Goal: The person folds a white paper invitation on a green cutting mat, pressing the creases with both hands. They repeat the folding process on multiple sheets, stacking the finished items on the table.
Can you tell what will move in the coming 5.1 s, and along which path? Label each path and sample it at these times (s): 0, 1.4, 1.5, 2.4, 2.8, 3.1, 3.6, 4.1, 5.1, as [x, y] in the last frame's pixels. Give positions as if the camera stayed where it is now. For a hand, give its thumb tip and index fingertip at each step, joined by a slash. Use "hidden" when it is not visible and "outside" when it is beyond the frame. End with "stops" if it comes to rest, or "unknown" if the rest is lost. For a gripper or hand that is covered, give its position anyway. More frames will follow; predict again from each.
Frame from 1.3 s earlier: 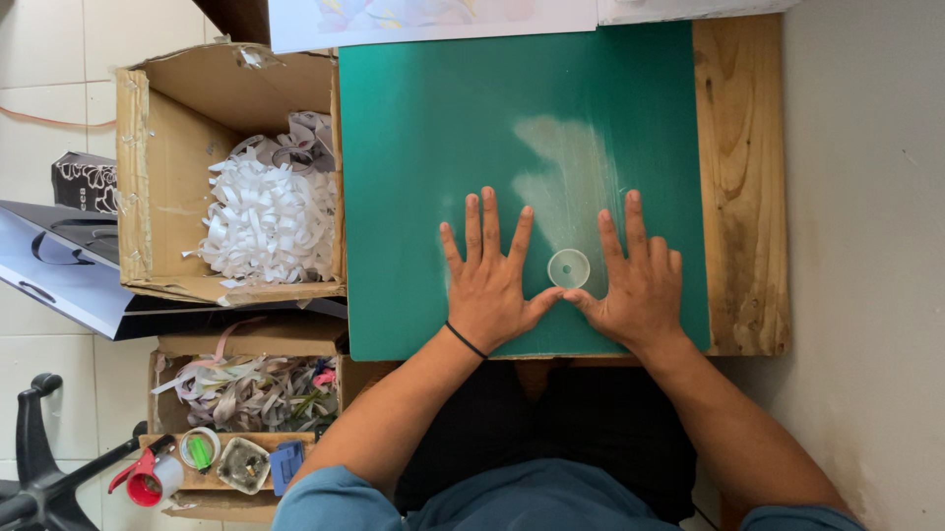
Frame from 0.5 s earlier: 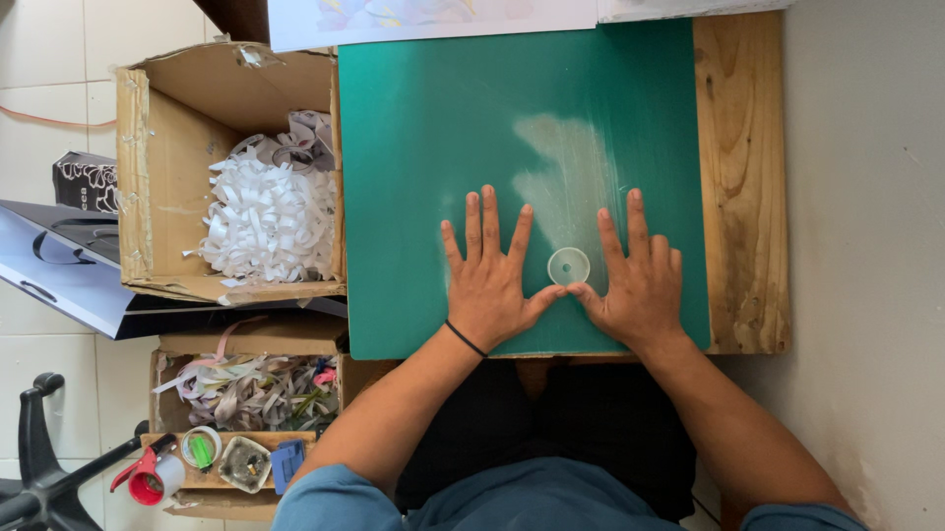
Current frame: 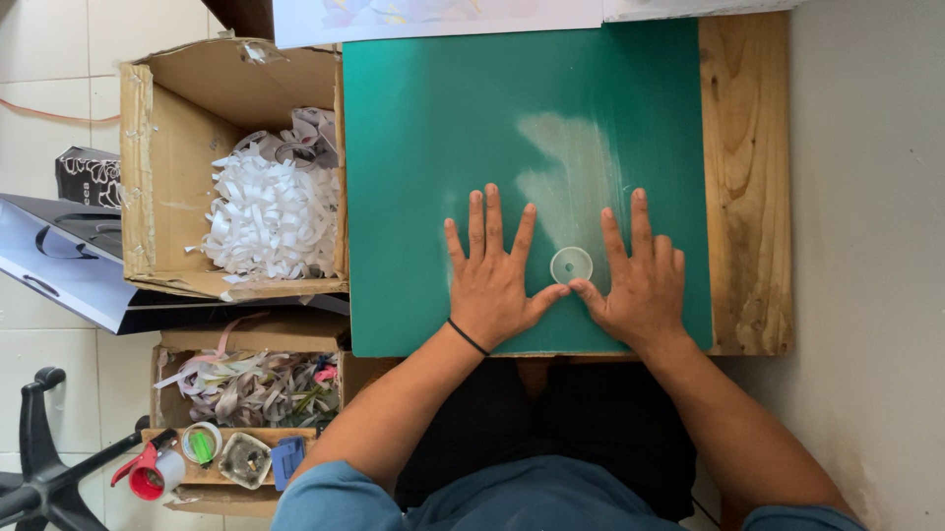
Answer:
clear round plastic disc: [571, 267] [571, 267] [571, 267] [570, 267] [572, 266] [576, 284] [565, 281] [554, 277] [565, 283]
left hand: [570, 288]/[528, 204] [571, 287]/[530, 203] [571, 287]/[530, 204] [569, 287]/[529, 205] [561, 287]/[553, 233] [568, 307]/[573, 260] [567, 303]/[568, 244] [567, 300]/[557, 232] [573, 305]/[573, 232]
right hand: [570, 280]/[606, 210] [575, 267]/[615, 288] [574, 268]/[614, 289] [586, 266]/[611, 277] [576, 268]/[593, 238] [590, 274]/[585, 258] [564, 305]/[575, 251] [565, 301]/[569, 260] [565, 306]/[575, 280]

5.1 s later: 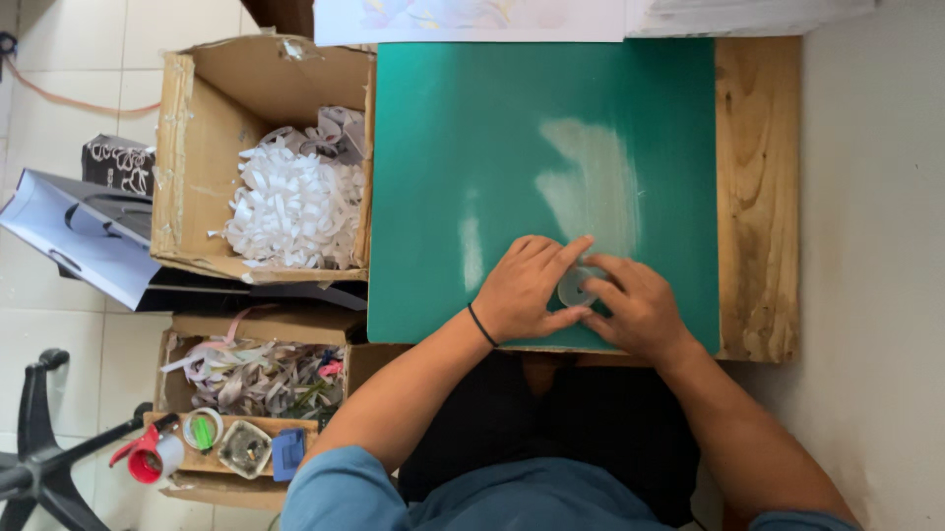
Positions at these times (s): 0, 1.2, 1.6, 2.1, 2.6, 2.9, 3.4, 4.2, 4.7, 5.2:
clear round plastic disc: [577, 286] [583, 265] [585, 263] [596, 252] [612, 244] [627, 235] [694, 217] stops
white printed wedding paper bag: hidden hidden hidden hidden hidden [444, 6] [468, 103] [515, 324] [536, 340] [535, 340]
left hand: [584, 307]/[589, 236] [625, 347]/[645, 319] [620, 334]/[627, 310] [619, 333]/[630, 302] [616, 333]/[629, 298] [617, 325]/[625, 295] [474, 165]/[472, 161] [535, 281]/[530, 253] [548, 249]/[533, 191] [537, 263]/[566, 194]
right hand: [576, 309]/[588, 283] [585, 283]/[592, 276] [582, 282]/[594, 277] [582, 272]/[601, 268] [594, 259]/[613, 261] [618, 254]/[632, 248] [664, 242]/[677, 221] [613, 295]/[616, 206] [568, 356]/[551, 336] [548, 291]/[556, 271]

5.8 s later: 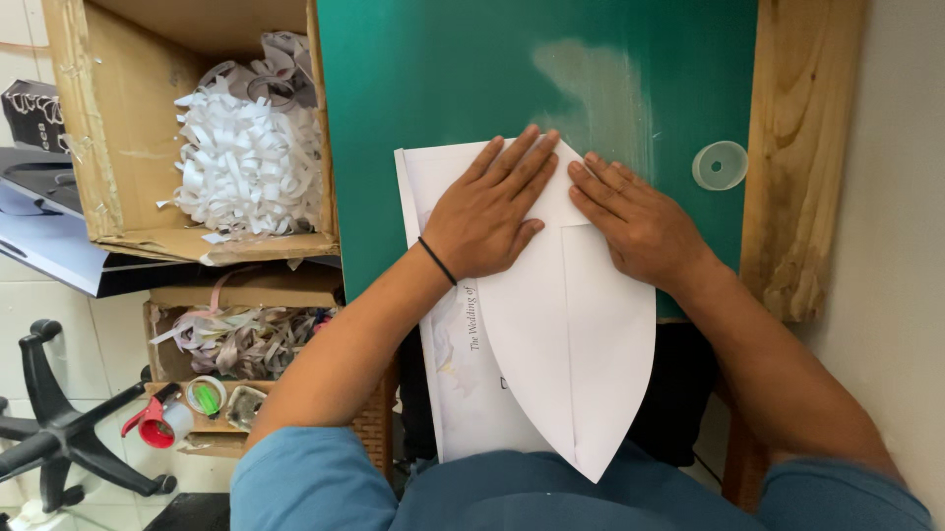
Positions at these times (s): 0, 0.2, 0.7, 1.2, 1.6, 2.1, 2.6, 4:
white printed wedding paper bag: [526, 302] [527, 304] [529, 303] [530, 308] [527, 304] [599, 273] [585, 277] [565, 301]
left hand: [545, 224]/[552, 153] [540, 222]/[549, 153] [555, 225]/[555, 153] [593, 170]/[581, 142] [473, 285]/[468, 239] [439, 234]/[402, 164] [559, 387]/[561, 368] [516, 223]/[532, 159]
right hand: [605, 215]/[575, 190] [605, 210]/[577, 189] [587, 218]/[570, 159] [598, 234]/[584, 176] [611, 245]/[607, 171] [747, 176]/[747, 181] [510, 148]/[512, 134] [550, 244]/[549, 170]

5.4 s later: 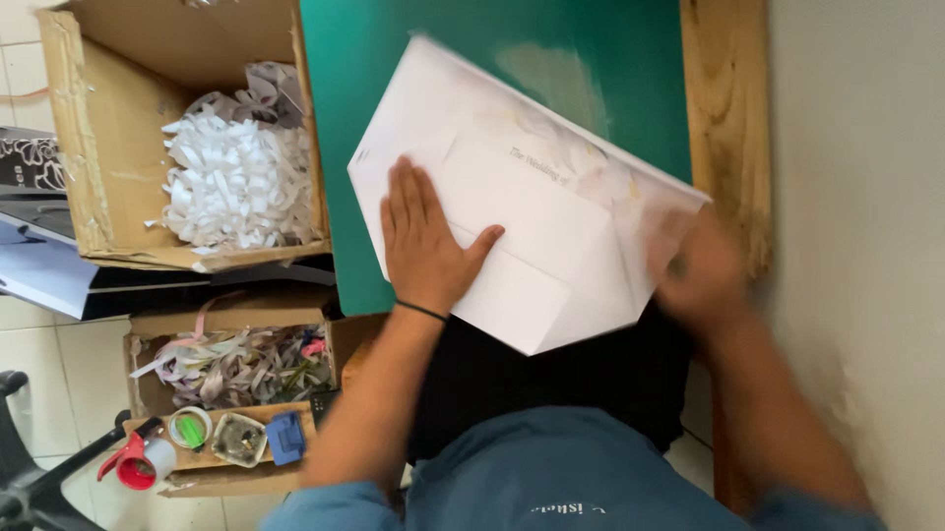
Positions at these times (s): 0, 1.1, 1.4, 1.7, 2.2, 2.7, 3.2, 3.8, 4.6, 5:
white printed wedding paper bag: [520, 199] [523, 184] [510, 184] [527, 153] [530, 158] [530, 151] [525, 153] [460, 178] [534, 268] [530, 264]
left hand: [505, 237]/[429, 168] [496, 222]/[405, 168] [486, 241]/[396, 186] [446, 279]/[434, 245] [451, 256]/[418, 272] [448, 257]/[448, 228] [421, 244]/[295, 221] [564, 302]/[547, 267] [450, 249]/[410, 264] [444, 248]/[432, 223]
right hand: [631, 245]/[631, 233] [728, 171]/[737, 158] [596, 289]/[582, 259] [648, 238]/[635, 225] [614, 239]/[644, 252] [615, 239]/[618, 222] [628, 220]/[684, 169] [556, 253]/[557, 247] [604, 227]/[635, 239] [607, 225]/[620, 214]

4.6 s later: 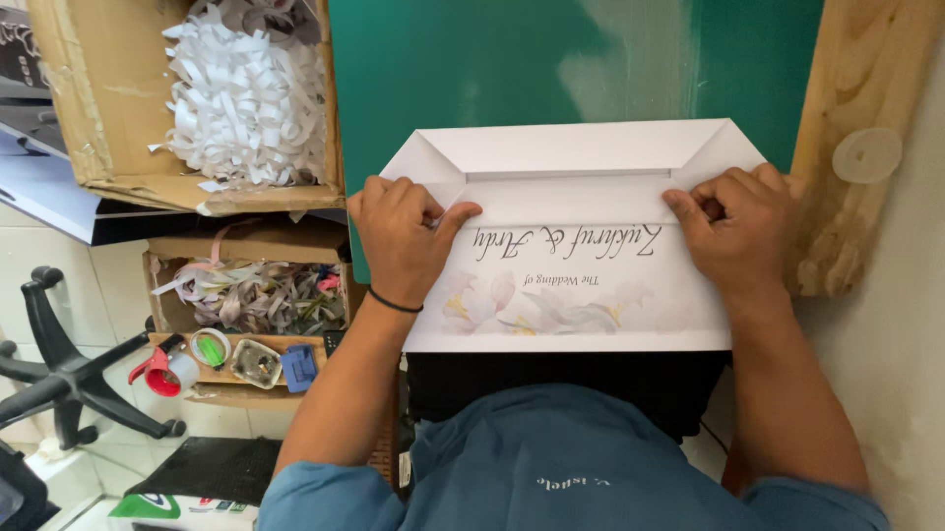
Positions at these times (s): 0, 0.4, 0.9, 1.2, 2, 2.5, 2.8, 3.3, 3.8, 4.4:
clear round plastic disc: [867, 155] [867, 155] [867, 155] [867, 155] [622, 241] outside [617, 261] outside [662, 192] [841, 75]
white printed wedding paper bag: [573, 239] [569, 235] [567, 210] [561, 208] [615, 108] [598, 107] [638, 118] [642, 106] [634, 117] [552, 226]
left hand: [481, 209]/[434, 222] [474, 206]/[464, 178] [539, 171]/[406, 142] [436, 189]/[327, 122] [565, 173]/[532, 50] [569, 180]/[533, 60] [590, 181]/[569, 47] [543, 262]/[462, 140] [590, 6]/outside [512, 117]/[525, 25]
right hand: [662, 198]/[696, 217] [666, 197]/[685, 186] [602, 164]/[712, 107] [728, 165]/[799, 105] [612, 263]/[598, 241] [529, 2]/outside [601, 288]/[594, 260] outside [645, 191]/[649, 176] [559, 79]/[590, 26]

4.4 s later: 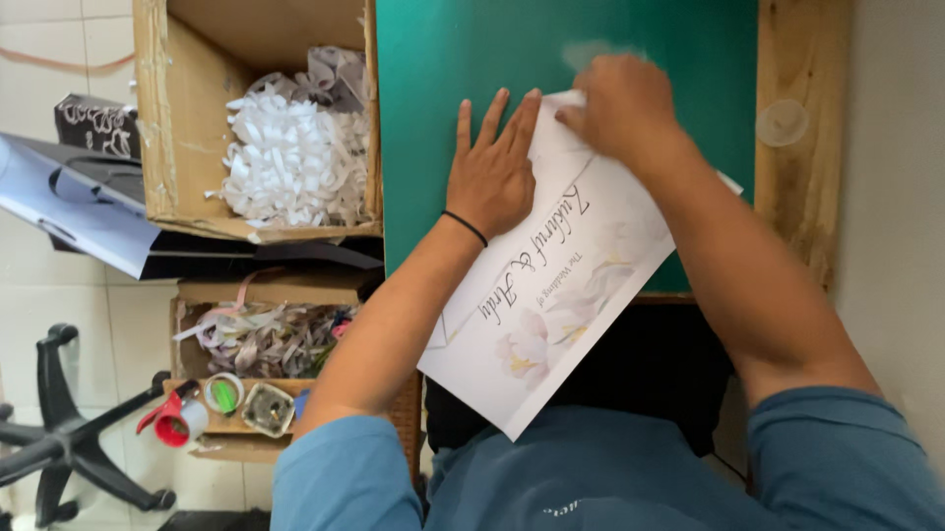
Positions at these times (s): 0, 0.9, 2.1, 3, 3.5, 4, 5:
clear round plastic disc: [781, 122] [781, 122] [660, 263] [723, 211] [765, 177] stops
white printed wedding paper bag: [558, 258] [532, 270] [502, 261] [541, 117] [555, 245] [572, 249] [572, 254]
left hand: [520, 165]/[529, 94] [545, 144]/[541, 115] [544, 151]/[571, 126] [458, 230]/[450, 236] [575, 152]/[542, 66] [537, 186]/[558, 116] [498, 305]/[455, 254]
right hand: [558, 136]/[579, 97] [654, 284]/[675, 223] [659, 281]/[645, 259] [704, 188]/[721, 166] [600, 211]/[604, 157] [566, 177]/[585, 100] [574, 172]/[584, 100]

